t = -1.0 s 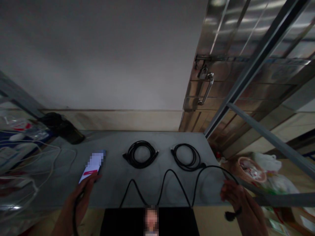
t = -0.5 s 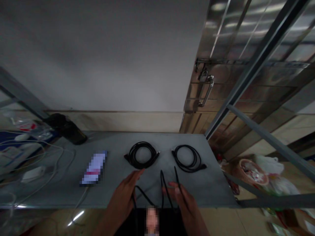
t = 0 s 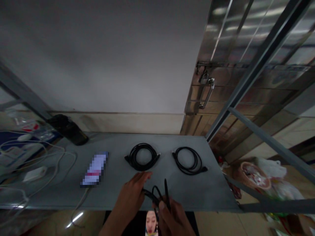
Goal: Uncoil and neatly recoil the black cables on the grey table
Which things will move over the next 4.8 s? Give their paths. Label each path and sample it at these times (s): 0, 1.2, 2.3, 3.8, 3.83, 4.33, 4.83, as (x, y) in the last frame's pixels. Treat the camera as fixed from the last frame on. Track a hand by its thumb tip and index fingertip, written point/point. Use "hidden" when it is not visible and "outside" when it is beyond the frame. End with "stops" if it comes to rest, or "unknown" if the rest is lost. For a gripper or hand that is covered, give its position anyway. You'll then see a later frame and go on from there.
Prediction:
black cable: (156, 195) (145, 162) (143, 157) stops
black cable: (188, 161) (188, 161) (188, 161) (156, 190) (156, 189) (164, 189) (172, 193)

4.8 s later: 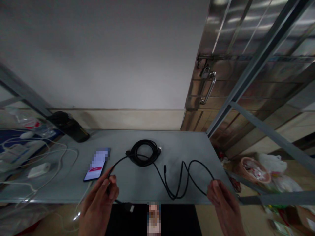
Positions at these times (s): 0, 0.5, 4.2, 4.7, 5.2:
black cable: (172, 187) (170, 184) hidden (161, 189) (168, 182)
left hand: (109, 185)/(109, 174) (120, 185)/(120, 173) unknown
right hand: (214, 184)/(214, 192) (201, 192)/(207, 200) unknown

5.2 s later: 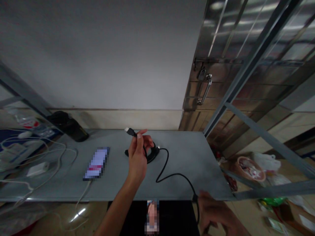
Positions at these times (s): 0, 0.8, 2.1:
black cable: (165, 177) (164, 162) (150, 176)
left hand: (140, 134)/(147, 132) (88, 139)/(95, 138) (54, 162)/(59, 170)
right hand: outside/(205, 232) (245, 195)/(241, 188) (259, 195)/(255, 197)

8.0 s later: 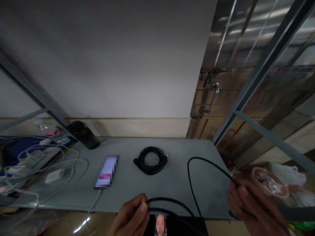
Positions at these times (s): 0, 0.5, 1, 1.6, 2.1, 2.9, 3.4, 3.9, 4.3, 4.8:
black cable: (192, 197) (174, 209) (181, 199) (178, 188) (173, 185) (174, 184) (180, 184) (178, 191) (177, 187) (176, 185)

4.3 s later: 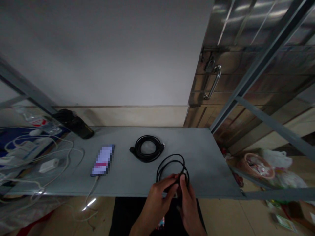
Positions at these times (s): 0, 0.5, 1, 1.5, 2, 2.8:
black cable: (172, 173) (172, 172) (168, 175) (166, 177) (171, 178) (147, 145)
left hand: (179, 185)/(182, 182) (179, 187)/(184, 176) (175, 197)/(182, 182) (172, 198)/(180, 191) (167, 197)/(179, 191) (137, 157)/(150, 153)
right hand: (182, 178)/(175, 177) (177, 182)/(171, 175) (175, 186)/(172, 180) (180, 180)/(179, 184) (195, 174)/(191, 173) (158, 140)/(158, 141)

